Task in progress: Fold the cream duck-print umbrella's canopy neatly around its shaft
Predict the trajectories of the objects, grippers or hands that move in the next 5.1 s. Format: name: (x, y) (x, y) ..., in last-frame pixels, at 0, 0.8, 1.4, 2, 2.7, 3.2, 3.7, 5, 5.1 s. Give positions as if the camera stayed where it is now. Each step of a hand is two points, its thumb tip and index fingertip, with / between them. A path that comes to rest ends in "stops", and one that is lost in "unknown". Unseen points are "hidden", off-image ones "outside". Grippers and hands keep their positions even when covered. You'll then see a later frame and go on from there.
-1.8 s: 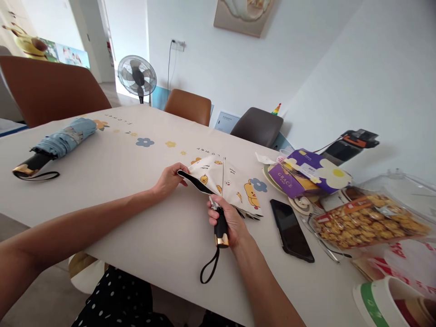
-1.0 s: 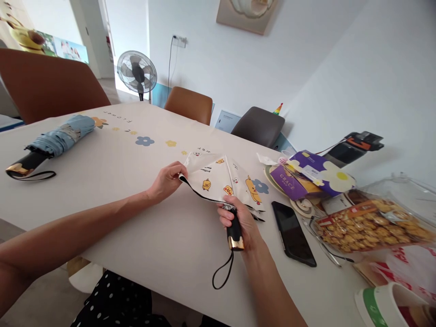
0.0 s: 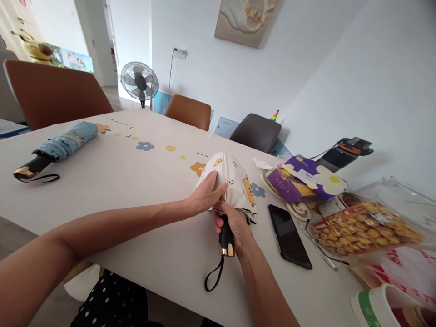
cream duck-print umbrella: (224, 197) (216, 193) (213, 202) (210, 204) (215, 204) (214, 198) (214, 198) (220, 201) (219, 201)
left hand: (227, 185)/(225, 182) (221, 164)/(224, 167) (204, 165)/(202, 156) (229, 209)/(228, 207) (225, 175)/(226, 174) (183, 179)/(181, 177) (178, 185)/(176, 185) (219, 176)/(211, 169) (215, 170)/(208, 164)
right hand: (214, 203)/(217, 211) (206, 202)/(201, 199) (199, 208)/(199, 213) (200, 210)/(198, 211) (200, 208)/(200, 213) (202, 206)/(204, 210) (209, 199)/(211, 208) (207, 207)/(210, 216) (206, 207)/(210, 218)

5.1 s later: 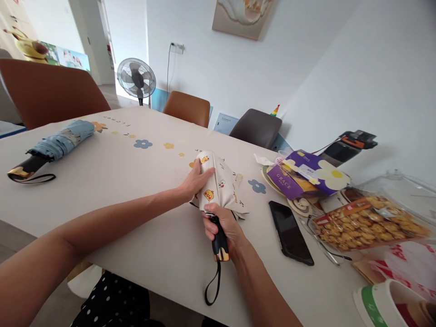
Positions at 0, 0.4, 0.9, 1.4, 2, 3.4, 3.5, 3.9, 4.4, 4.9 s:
cream duck-print umbrella: (219, 198) (215, 198) (213, 195) (208, 199) (214, 199) (215, 199) (215, 199) (216, 201) stops
left hand: (214, 167)/(207, 161) (213, 165)/(210, 168) (210, 160)/(214, 164) (200, 150)/(204, 156) (219, 174)/(217, 178) (215, 177)/(209, 176) (214, 177)/(205, 169) (217, 187)/(221, 182) (233, 193)/(232, 196) (236, 198)/(239, 200)
right hand: (205, 205)/(209, 216) (204, 205)/(208, 217) (200, 205)/(196, 216) (195, 211)/(198, 225) (200, 205)/(203, 215) (203, 199)/(201, 211) (203, 199)/(201, 210) (204, 199)/(204, 207) stops

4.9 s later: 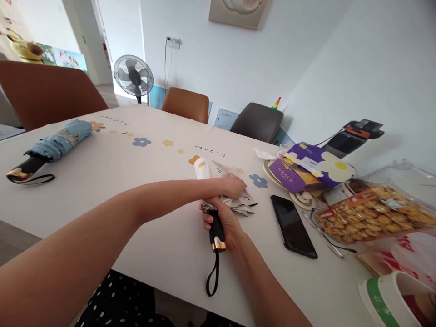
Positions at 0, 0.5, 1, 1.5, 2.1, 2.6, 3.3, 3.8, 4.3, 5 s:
cream duck-print umbrella: (217, 198) (216, 198) (217, 195) (211, 192) (211, 191) (211, 191) (213, 193) (213, 192) (218, 190) (218, 189)
left hand: (236, 193)/(240, 195) (244, 180)/(244, 184) (214, 169)/(220, 167) (170, 179)/(179, 181) (166, 182)/(173, 183) (165, 183)/(172, 183) (168, 185)/(177, 187) (174, 177)/(181, 179) (202, 188)/(204, 184) (206, 177)/(207, 170)
right hand: (204, 196)/(206, 203) (202, 197)/(204, 203) (202, 198)/(202, 204) (202, 197)/(203, 201) (210, 189)/(207, 199) (213, 186)/(206, 199) (208, 193)/(209, 200) (207, 194)/(208, 202) (211, 192)/(211, 202) (212, 191)/(211, 202)

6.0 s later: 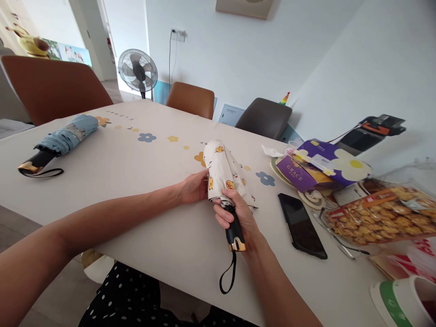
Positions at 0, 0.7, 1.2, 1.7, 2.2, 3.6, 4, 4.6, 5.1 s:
left hand: (215, 168)/(223, 178) (217, 182)/(218, 178) (214, 168)/(219, 178) (216, 167)/(225, 178) (215, 180)/(220, 180) (215, 175)/(217, 179) (214, 174)/(206, 170) (224, 174)/(219, 173) (232, 151)/(230, 155)
right hand: (222, 188)/(221, 202) (222, 188)/(220, 202) (221, 188)/(220, 201) (217, 191)/(215, 202) (222, 188)/(221, 200) (222, 188)/(223, 195) (222, 188)/(223, 197) (212, 194)/(213, 205) (215, 196)/(217, 211)

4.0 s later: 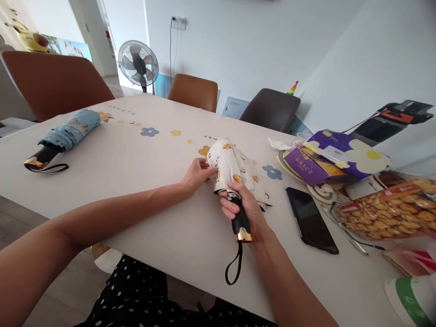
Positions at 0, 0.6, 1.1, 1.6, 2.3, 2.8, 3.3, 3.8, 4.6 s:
left hand: (219, 168)/(211, 163) (230, 167)/(225, 166) (238, 143)/(236, 147) (223, 134)/(221, 138) (225, 129)/(229, 137) (238, 157)/(237, 161) (236, 160)/(228, 150) (273, 209)/(272, 203) (207, 167)/(200, 170)
right hand: (228, 181)/(229, 191) (218, 188)/(219, 200) (221, 190)/(224, 205) (217, 191)/(211, 204) (218, 189)/(217, 198) (223, 184)/(219, 192) (224, 185)/(223, 192) (234, 180)/(227, 190) (238, 179)/(233, 185)

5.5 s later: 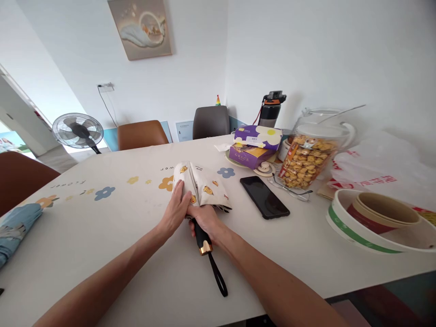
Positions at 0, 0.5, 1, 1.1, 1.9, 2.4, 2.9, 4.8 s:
cream duck-print umbrella: (196, 198) (191, 203) (188, 207) (190, 205) (196, 205) (195, 206) (202, 203) (193, 206)
left hand: (191, 195)/(188, 186) (186, 180)/(189, 181) unknown
right hand: (182, 210)/(187, 212) (179, 218)/(184, 218) (176, 212)/(176, 212) (177, 212)/(179, 212) (189, 208)/(190, 212) (185, 207)/(186, 210) unknown

